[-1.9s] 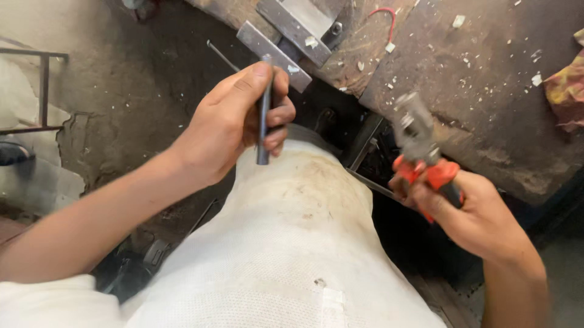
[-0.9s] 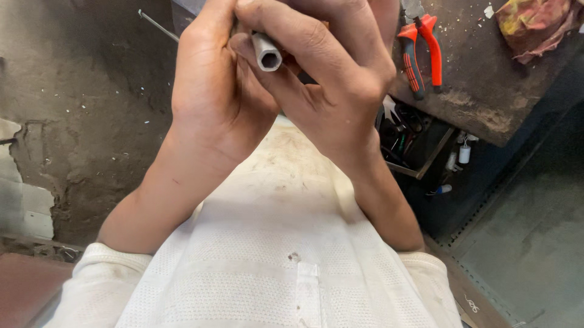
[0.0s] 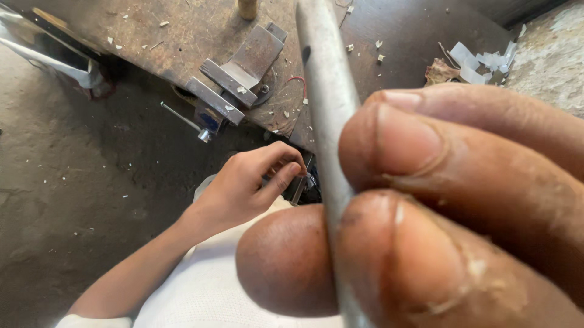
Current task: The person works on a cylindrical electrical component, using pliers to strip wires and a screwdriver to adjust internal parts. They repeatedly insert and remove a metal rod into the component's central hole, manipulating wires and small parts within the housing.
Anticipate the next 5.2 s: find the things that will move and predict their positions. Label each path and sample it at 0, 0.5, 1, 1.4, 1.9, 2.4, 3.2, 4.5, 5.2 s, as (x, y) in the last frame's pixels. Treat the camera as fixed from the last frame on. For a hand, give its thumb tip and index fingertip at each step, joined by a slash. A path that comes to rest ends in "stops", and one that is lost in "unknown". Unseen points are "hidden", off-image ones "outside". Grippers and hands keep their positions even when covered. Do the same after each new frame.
steel tubular socket spanner: (336, 155) (315, 163) (328, 161) (330, 158) (323, 161) (344, 179) (329, 165) (345, 162) (357, 175)
metal tool drawer: (321, 163) (321, 163) (374, 195) (387, 197) stops
left hand: (298, 168)/(301, 160) (318, 176)/(326, 139) (326, 149)/(336, 149) (328, 146)/(336, 149) (327, 149)/(331, 149) (352, 166)/(358, 173) (339, 156)/(342, 161) (346, 172)/(350, 169) (365, 183)/(358, 173)
right hand: (295, 151)/(334, 117) (320, 177)/(334, 154) (400, 221)/(401, 216) (357, 211)/(361, 199) (382, 224)/(388, 214) (409, 207)/(408, 195) (410, 199)/(413, 187) (388, 214)/(393, 199) (448, 188)/(449, 174)

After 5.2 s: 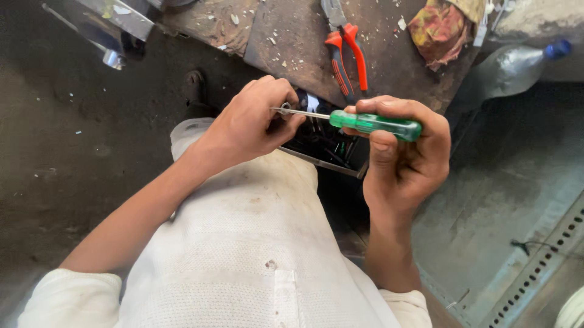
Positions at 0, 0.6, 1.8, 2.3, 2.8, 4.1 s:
red-handled pliers: (343, 41) (343, 41) (348, 11) (387, 19) outside (425, 113)
steel tubular socket spanner: (287, 109) (289, 97) outside hidden hidden hidden
short green screwdriver: (356, 121) (366, 107) outside outside outside outside
left hand: (299, 119)/(287, 107) (302, 118)/(287, 97) outside (318, 8)/(312, 7) (350, 22)/(339, 21) (393, 13)/(389, 47)
right hand: (385, 139)/(395, 111) (388, 123)/(408, 99) (328, 48)/outside (369, 59)/(387, 28) (509, 37)/outside (442, 23)/outside

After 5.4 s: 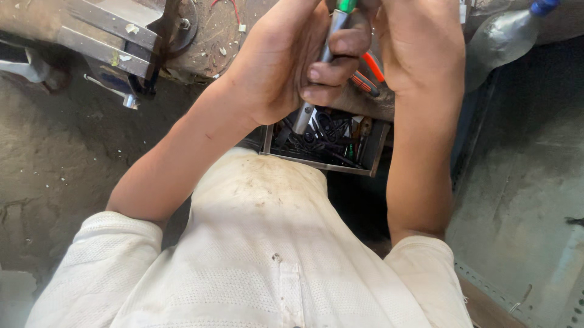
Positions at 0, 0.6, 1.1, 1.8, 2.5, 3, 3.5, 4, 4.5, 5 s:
steel tubular socket spanner: (320, 73) (316, 72) (298, 73) (300, 52) (267, 126) (265, 109) (266, 128) (242, 117) (258, 109) (324, 115)
short green screwdriver: (346, 5) (356, 0) outside outside (389, 138) hidden hidden hidden hidden hidden
long green screwdriver: hidden hidden hidden hidden hidden hidden hidden hidden (351, 113) (451, 50)
left hand: outside/(347, 30) outside/(360, 21) outside/(339, 4) outside/(346, 6) (280, 92)/(285, 93) (281, 102)/(284, 100) (267, 104)/(278, 103) (232, 102)/(246, 100) (256, 94)/(274, 90) (323, 124)/(341, 123)
right hand: outside outside outside outside (390, 139)/(393, 132) (342, 139)/(340, 134) (306, 134)/(304, 134) (302, 146)/(297, 132) (364, 97)/(359, 91) (498, 33)/(487, 25)

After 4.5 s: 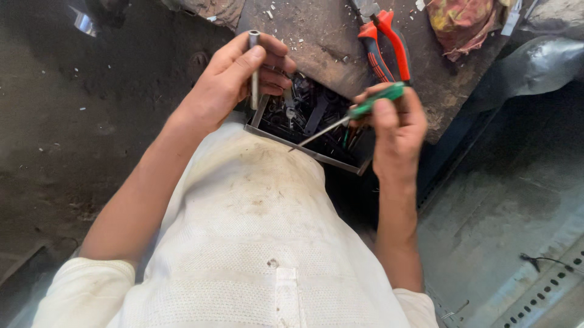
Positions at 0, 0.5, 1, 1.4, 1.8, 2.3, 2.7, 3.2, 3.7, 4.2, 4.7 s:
red-handled pliers: (379, 29) (379, 29) (379, 29) (412, 21) (388, 28) (519, 1) outside (395, 56) (389, 48) (389, 48) (389, 58)
steel tubular socket spanner: (255, 70) (374, 122) hidden hidden hidden hidden hidden hidden (263, 81) (319, 91) (370, 99)
long green screwdriver: (358, 112) (505, 100) (417, 51) outside outside outside outside (380, 60) (404, 135) (356, 146) hidden
metal tool drawer: (313, 123) (313, 123) (313, 123) (313, 123) (313, 123) (313, 123) (313, 123) (313, 123) (313, 123) (313, 123) (329, 117)
left hand: (259, 50)/(280, 53) (332, 119)/(348, 122) (362, 91)/(374, 84) outside/(383, 29) (374, 33)/(364, 52) (427, 23)/(399, 36) outside/(407, 5) (362, 77)/(355, 75) (244, 90)/(242, 87) (326, 122)/(325, 119) (277, 105)/(273, 84)
right hand: (378, 101)/(373, 92) (565, 107)/(548, 88) (410, 57)/(427, 32) (393, 37)/(439, 2) (390, 65)/(404, 47) (561, 60)/outside (570, 30)/outside (385, 93)/(415, 54) (450, 128)/(441, 128) (363, 135)/(364, 129) (373, 96)/(391, 83)

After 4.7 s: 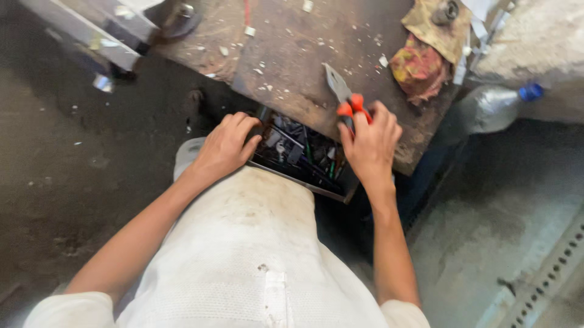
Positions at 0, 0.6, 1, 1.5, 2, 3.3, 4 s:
red-handled pliers: (350, 105) (295, 118) hidden hidden hidden hidden hidden
metal tool drawer: (301, 157) (296, 144) (311, 150) stops
stained red and yellow rag: (429, 53) (429, 53) (450, 39) (444, 22) (459, 32) (237, 82) (261, 109)
left hand: (259, 147)/(255, 130) (256, 154)/(239, 137) (262, 121)/(258, 107) outside (442, 9)/(452, 8) (216, 114)/(215, 91) (246, 44)/(239, 22)
right hand: (342, 137)/(356, 125) (327, 133)/(326, 122) (429, 61)/(479, 22) (433, 27)/(446, 7) (436, 51)/(449, 22) (264, 110)/(265, 86) (255, 81)/(244, 68)

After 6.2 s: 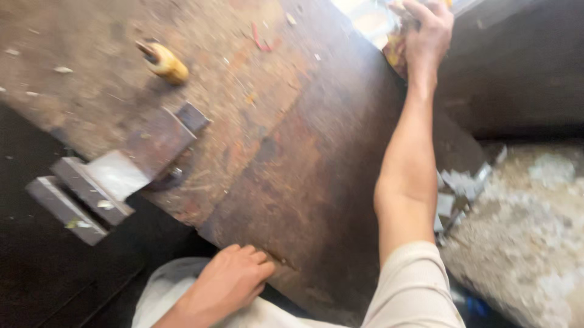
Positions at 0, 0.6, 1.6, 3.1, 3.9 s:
stained red and yellow rag: (401, 44) (190, 62) outside outside hidden
left hand: (262, 280)/(263, 274) (191, 271)/(197, 265) outside outside outside
right hand: (403, 14)/outside (211, 45)/(186, 14) outside outside outside

